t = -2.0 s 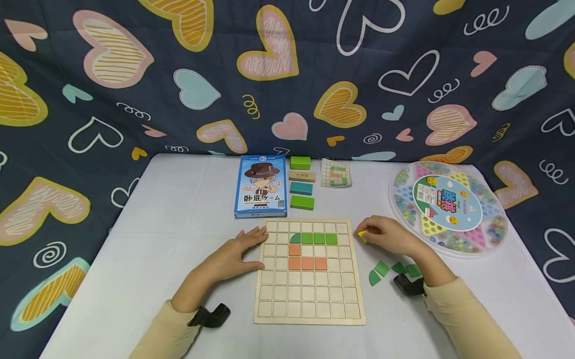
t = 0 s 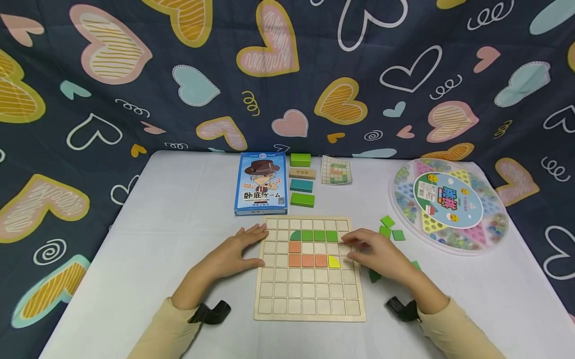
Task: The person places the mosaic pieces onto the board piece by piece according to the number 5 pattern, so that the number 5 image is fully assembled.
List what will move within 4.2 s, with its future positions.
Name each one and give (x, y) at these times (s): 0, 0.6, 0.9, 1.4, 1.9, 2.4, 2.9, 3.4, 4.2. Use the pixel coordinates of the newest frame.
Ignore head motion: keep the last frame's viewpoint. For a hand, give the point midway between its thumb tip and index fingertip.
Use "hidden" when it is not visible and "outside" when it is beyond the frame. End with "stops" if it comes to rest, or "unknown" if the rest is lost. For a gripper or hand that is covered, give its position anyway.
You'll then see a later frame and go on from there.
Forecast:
lime green square tile: (385, 232) (385, 232) (386, 232) (376, 240) (343, 279) (338, 279) stops
right hand: (341, 248) (384, 233) (383, 232) (372, 241) (338, 280) (332, 282) (331, 282) (365, 266) (379, 266)

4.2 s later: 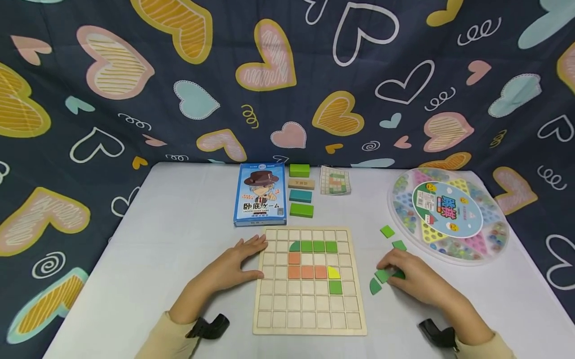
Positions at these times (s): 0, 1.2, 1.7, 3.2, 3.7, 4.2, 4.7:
green square tile: (383, 275) (341, 303) (337, 302) stops
dark green quarter-circle tile: (375, 286) hidden hidden (374, 285) (374, 277) (368, 281) (356, 294)
right hand: (379, 275) (337, 306) (334, 304) (366, 287) (368, 278) (364, 282) (355, 296)

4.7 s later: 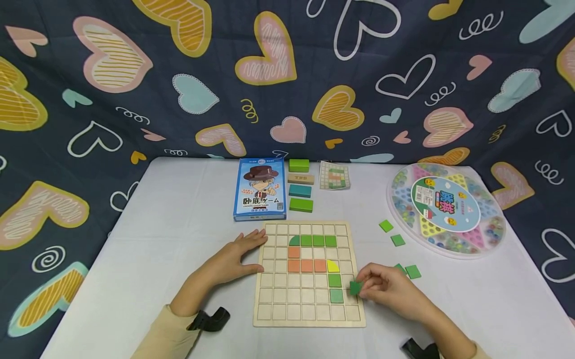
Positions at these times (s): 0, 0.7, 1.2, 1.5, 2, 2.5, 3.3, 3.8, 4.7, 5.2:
dark green quarter-circle tile: (355, 288) (336, 285) (335, 283) (336, 282) (342, 281) (341, 303) (337, 311) stops
lime green square tile: (386, 225) (386, 225) (386, 225) (386, 225) (386, 225) (386, 225) (386, 225) (386, 225) (383, 228) (368, 237)
right hand: (354, 290) (337, 290) (328, 287) (329, 284) (340, 278) (337, 302) (343, 287) (382, 227) (379, 228) (364, 236)

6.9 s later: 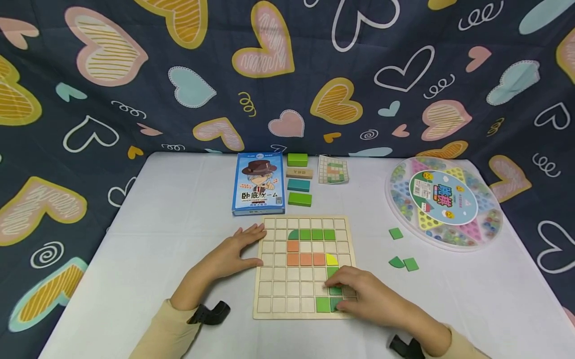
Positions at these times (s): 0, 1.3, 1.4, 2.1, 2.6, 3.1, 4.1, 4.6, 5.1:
green square tile: (396, 233) (377, 239) (370, 243) (315, 302) (308, 304) stops
dark green quarter-circle tile: (396, 262) (396, 262) (396, 262) (396, 262) (396, 262) (396, 262) (396, 262) (394, 260) (365, 268)
right hand: (327, 296) (375, 241) (368, 245) (313, 303) (304, 306) (313, 299) (390, 258) (393, 261) (363, 273)

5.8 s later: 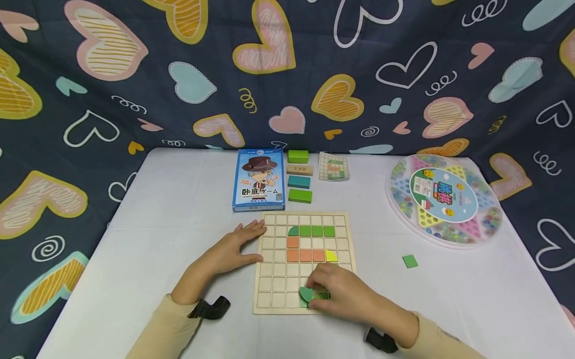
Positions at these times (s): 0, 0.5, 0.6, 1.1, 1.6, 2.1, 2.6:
dark green quarter-circle tile: (306, 294) (294, 298) stops
right hand: (305, 299) (293, 303) (292, 304) (291, 302) (344, 273) (404, 257) unknown

